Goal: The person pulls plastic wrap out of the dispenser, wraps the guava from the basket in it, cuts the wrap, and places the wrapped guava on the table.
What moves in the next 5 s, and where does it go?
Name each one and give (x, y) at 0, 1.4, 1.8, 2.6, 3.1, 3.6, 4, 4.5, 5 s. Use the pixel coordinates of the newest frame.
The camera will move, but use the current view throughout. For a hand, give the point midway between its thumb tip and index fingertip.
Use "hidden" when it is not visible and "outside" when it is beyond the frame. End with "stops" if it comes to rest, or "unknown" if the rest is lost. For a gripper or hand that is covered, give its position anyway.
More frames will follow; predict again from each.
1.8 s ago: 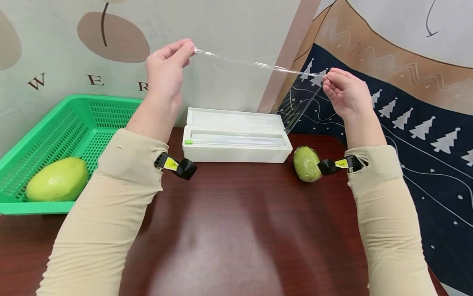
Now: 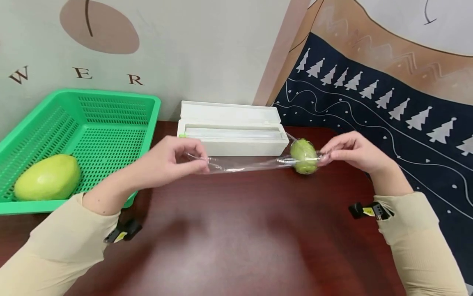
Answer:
clear plastic wrap sheet: (251, 160) (240, 187) (240, 188) (237, 191) stops
left hand: (198, 167) (196, 231) (193, 234) (195, 206) (190, 194) (117, 148) (71, 149) (48, 168) (42, 165)
right hand: (320, 155) (281, 230) (285, 231) (273, 215) stops

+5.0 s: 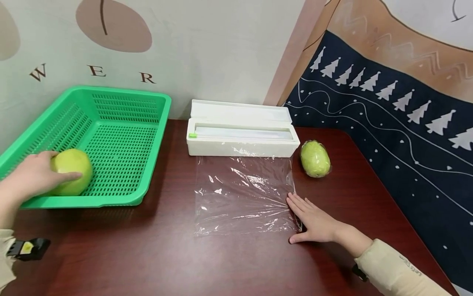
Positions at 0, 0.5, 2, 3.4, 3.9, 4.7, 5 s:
large yellow-green guava: (68, 171) (74, 154) (243, 176) (248, 193) stops
left hand: (56, 162) (63, 145) (235, 174) (239, 189) (200, 238) (197, 233) (196, 234)

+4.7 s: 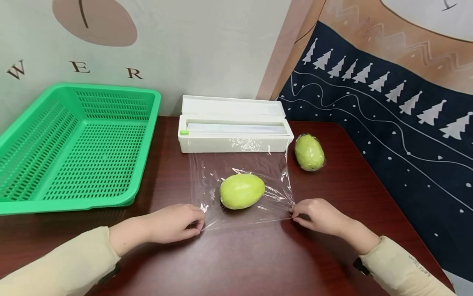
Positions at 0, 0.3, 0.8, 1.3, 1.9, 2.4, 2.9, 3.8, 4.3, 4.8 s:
large yellow-green guava: (242, 192) (242, 192) (242, 192) (239, 188) (237, 178) (235, 170) (235, 167) (237, 165) (235, 164) (233, 161)
clear plastic wrap sheet: (242, 187) (242, 188) (242, 186) (241, 180) (241, 174) (239, 169) (237, 166) (239, 165) (240, 164) (233, 161)
left hand: (191, 233) (190, 234) (189, 230) (189, 214) (187, 181) (187, 164) (189, 158) (222, 160) stops
right hand: (289, 220) (291, 219) (292, 213) (290, 198) (284, 178) (276, 164) (270, 162) (256, 164) (251, 160) (234, 164)

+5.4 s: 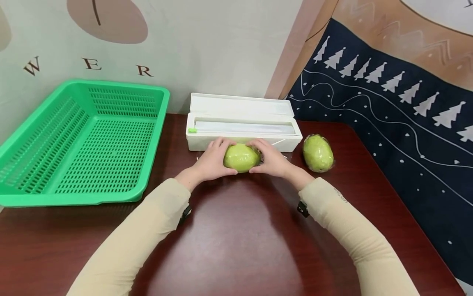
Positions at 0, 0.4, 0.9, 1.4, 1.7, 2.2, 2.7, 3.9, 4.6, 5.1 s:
left hand: (231, 158) (228, 154) (228, 153) (226, 152) (226, 150) (225, 148) (224, 146) (213, 143) (193, 130) (190, 125)
right hand: (240, 159) (243, 156) (242, 155) (243, 156) (243, 154) (245, 152) (245, 150) (241, 157) (243, 151) (236, 142)

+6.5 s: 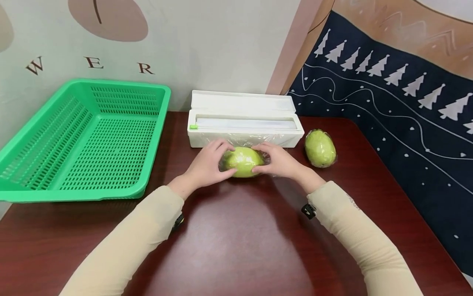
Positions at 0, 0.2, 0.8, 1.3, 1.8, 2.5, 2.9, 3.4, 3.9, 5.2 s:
large yellow-green guava: (243, 162) (243, 163) (243, 158) (241, 155) (242, 152) stops
clear plastic wrap sheet: (243, 160) (243, 160) (243, 157) (242, 153) stops
left hand: (229, 160) (231, 163) (229, 160) (227, 153) (228, 150) (225, 146) (225, 144) (225, 141) (223, 139) (223, 146)
right hand: (245, 161) (245, 160) (246, 159) (245, 157) (247, 155) (246, 151) stops

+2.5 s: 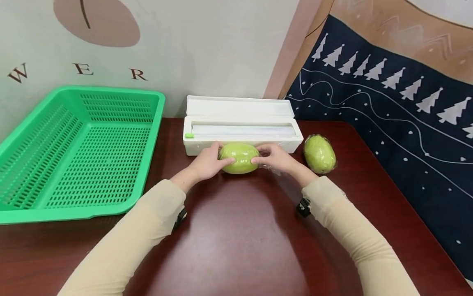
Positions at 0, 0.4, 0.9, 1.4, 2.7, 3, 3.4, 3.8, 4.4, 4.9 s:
left hand: (222, 153) (223, 151) (222, 148) (221, 146) (221, 153) (220, 150) (224, 151) (220, 150) (211, 153) (184, 132)

